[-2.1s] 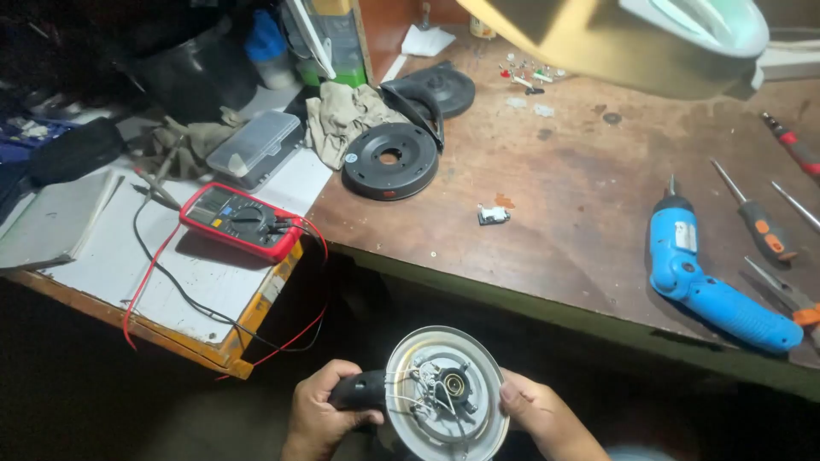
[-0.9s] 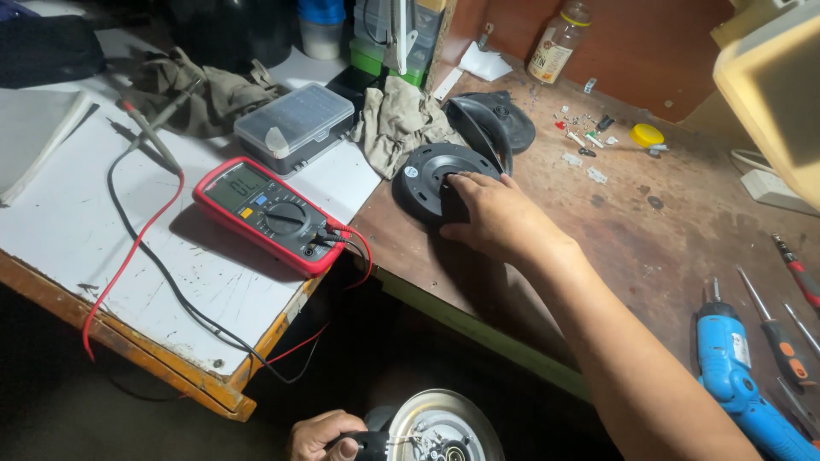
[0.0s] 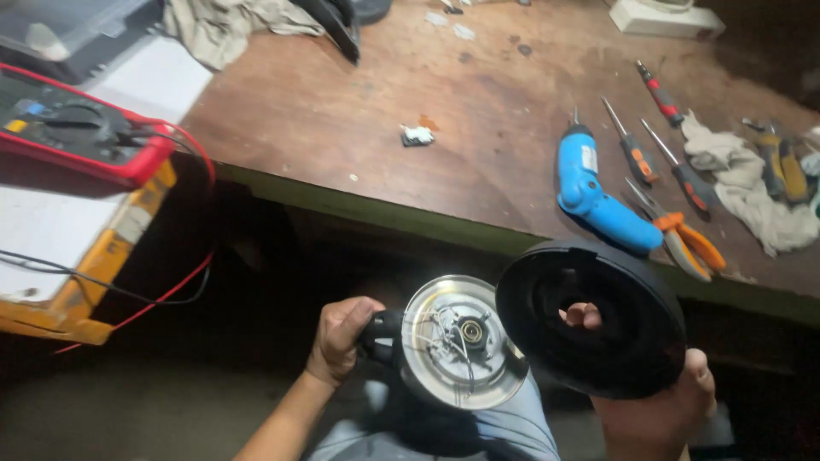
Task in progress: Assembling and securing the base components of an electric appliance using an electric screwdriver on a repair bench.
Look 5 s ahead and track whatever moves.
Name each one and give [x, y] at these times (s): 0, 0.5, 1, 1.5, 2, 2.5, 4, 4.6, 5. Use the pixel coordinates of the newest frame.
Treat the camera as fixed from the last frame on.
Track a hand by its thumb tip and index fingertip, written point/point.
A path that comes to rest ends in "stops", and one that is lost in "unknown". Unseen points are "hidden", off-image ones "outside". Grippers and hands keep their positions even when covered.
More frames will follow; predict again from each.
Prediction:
steel electric kettle with black handle: [459, 342] [505, 372] [537, 400] [524, 395] [526, 396] [530, 396] [518, 361] [518, 361] [509, 425]
round black plastic base cover: [589, 320] [586, 300] [562, 294] [557, 292] [554, 289] [555, 293] [530, 299] [577, 290] [612, 325]
left hand: [370, 302]/[382, 327] [411, 340]/[417, 361] [500, 392]/[506, 363] [489, 402]/[488, 393] [484, 371]/[492, 370] [499, 360]/[487, 359] [474, 104]/[469, 103] [546, 319]/[520, 315] [500, 369]/[493, 373]
right hand: [700, 356]/[602, 323] [672, 343]/[592, 304] [638, 318]/[574, 286] [634, 316]/[568, 286] [630, 313]/[580, 283] [629, 324]/[576, 289] [610, 319]/[545, 294] [611, 361]/[587, 299] [661, 388]/[621, 327]

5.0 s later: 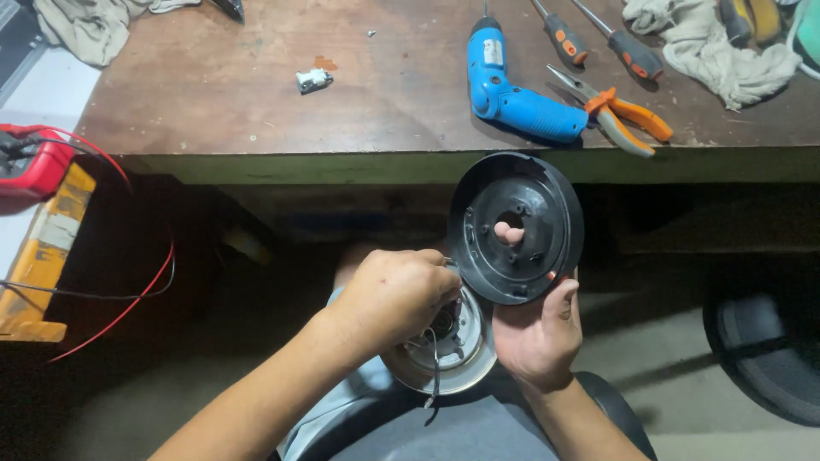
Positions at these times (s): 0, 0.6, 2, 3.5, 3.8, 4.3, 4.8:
steel electric kettle with black handle: [443, 348] [455, 345] [440, 304] [433, 310] stops
round black plastic base cover: [515, 228] [510, 226] [513, 207] [498, 219] stops
left hand: [439, 299]/[433, 304] [459, 301]/[454, 302] [461, 228]/[437, 217] [472, 341]/[448, 340] [475, 336]/[448, 338] [475, 335]/[453, 342] [477, 336]/[461, 332]
right hand: [572, 280]/[535, 228] [564, 273]/[531, 221] [563, 255]/[527, 213] [547, 266]/[519, 219] stops

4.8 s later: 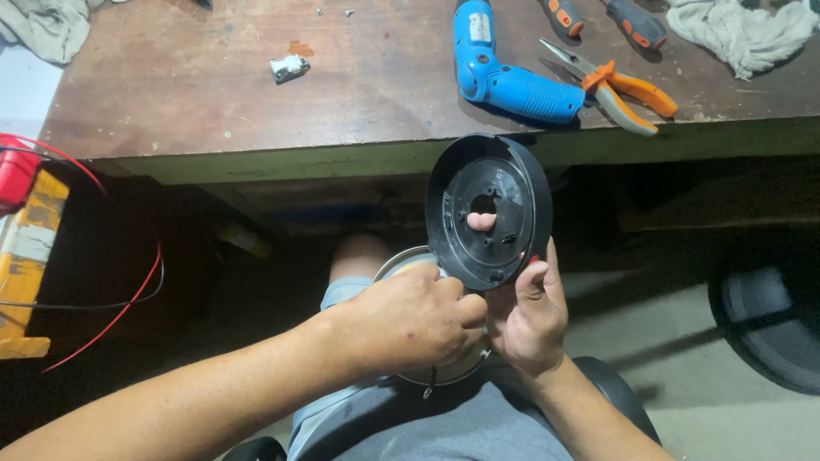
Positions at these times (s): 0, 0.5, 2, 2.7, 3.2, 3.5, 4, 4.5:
steel electric kettle with black handle: [428, 314] [427, 312] [427, 270] [422, 316] [403, 300] [384, 302] [385, 307] [389, 301]
round black plastic base cover: [488, 211] [489, 210] hidden [408, 112] [421, 71] stops
left hand: [474, 333]/[458, 330] [459, 330]/[463, 325] [355, 196]/[352, 164] [397, 357]/[378, 336] [382, 339]/[363, 322] [367, 346]/[345, 331] [366, 346]/[342, 335] [365, 344]/[350, 327]

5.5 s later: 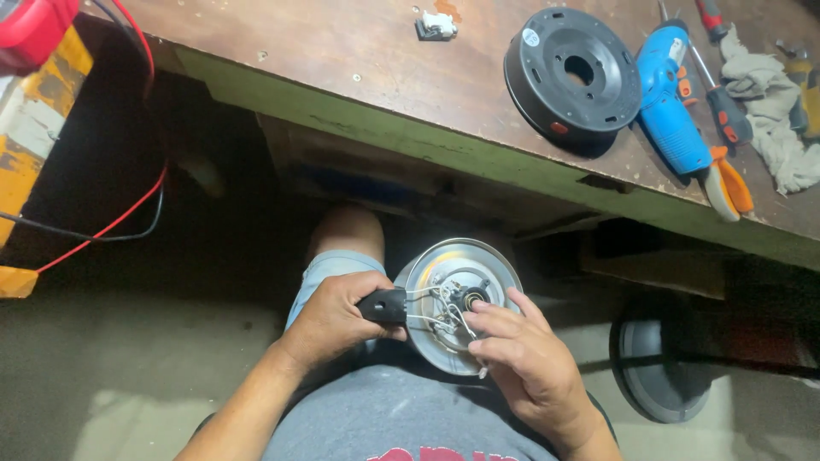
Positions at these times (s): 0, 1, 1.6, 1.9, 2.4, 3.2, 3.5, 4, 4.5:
steel electric kettle with black handle: [455, 305] [452, 302] [455, 302] [458, 307] [454, 307] [514, 287] [517, 293] [534, 318] [517, 314]
round black plastic base cover: [573, 76] [573, 76] [573, 76] [573, 76] [573, 76] [573, 76] [577, 69] [587, 68] [394, 390]
left hand: [407, 341]/[397, 313] [411, 343]/[405, 318] [413, 346]/[407, 321] [414, 348]/[405, 325] [412, 342]/[402, 318] [464, 272]/[457, 218] [598, 173]/[622, 80] [618, 155]/[681, 92] [385, 391]/[378, 338]
right hand: [482, 358]/[473, 345] [458, 333]/[452, 325] [452, 335]/[448, 327] [486, 308]/[477, 291] [499, 303]/[487, 286] [506, 356]/[486, 338] [505, 357]/[496, 343] [505, 368]/[504, 356] [482, 357]/[476, 348]

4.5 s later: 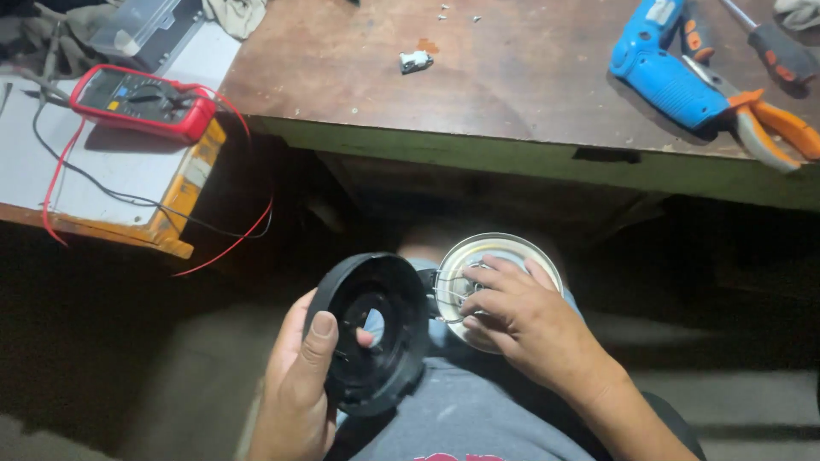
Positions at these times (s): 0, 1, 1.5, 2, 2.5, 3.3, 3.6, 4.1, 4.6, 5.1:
steel electric kettle with black handle: [487, 284] [492, 285] [493, 275] [491, 275] [492, 266] [503, 264] [508, 266] [512, 268] [516, 266] [512, 260]
round black plastic base cover: [366, 333] [383, 319] [428, 360] [437, 376] [457, 344] [424, 327] [389, 314] [408, 319] [436, 338] [472, 345]
left hand: [322, 307]/[350, 289] [397, 268]/[395, 233] [400, 273]/[421, 279] [369, 373]/[391, 295] [400, 306]/[416, 292] [434, 309]/[442, 287] [431, 308]/[443, 304] [432, 310]/[447, 319] [441, 318]/[445, 299] [459, 325]/[436, 289]
right hand: [468, 329]/[465, 321] [465, 321]/[461, 315] [463, 315]/[459, 308] [460, 331]/[459, 329] [475, 321]/[460, 325] [469, 304]/[474, 312] [452, 305]/[462, 317] [458, 301]/[475, 317] [456, 311]/[458, 299] [456, 328]/[449, 300]

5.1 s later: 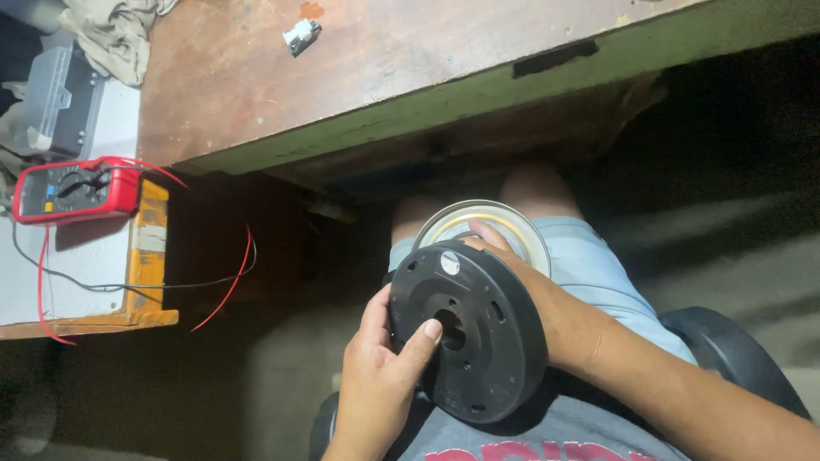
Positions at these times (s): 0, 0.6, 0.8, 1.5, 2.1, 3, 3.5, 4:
steel electric kettle with black handle: [479, 228] [481, 224] [483, 227] [476, 228] [468, 226] [428, 262] [432, 272] [424, 266]
round black plastic base cover: [466, 330] [475, 329] [478, 329] [480, 327] [478, 323] [509, 296] [494, 257] [475, 238]
left hand: [434, 323]/[412, 282] [442, 320]/[422, 281] [442, 318]/[421, 283] [447, 314]/[434, 296] [445, 313]/[438, 299] [406, 309]/[432, 310] [419, 289]/[411, 240] [414, 275]/[404, 228]
right hand: [437, 324]/[423, 294] [454, 318]/[458, 234] [462, 312]/[470, 234] [478, 275]/[465, 246] [463, 300]/[470, 232] [531, 247]/[513, 212] [473, 194]/[472, 165] [487, 233]/[515, 171]

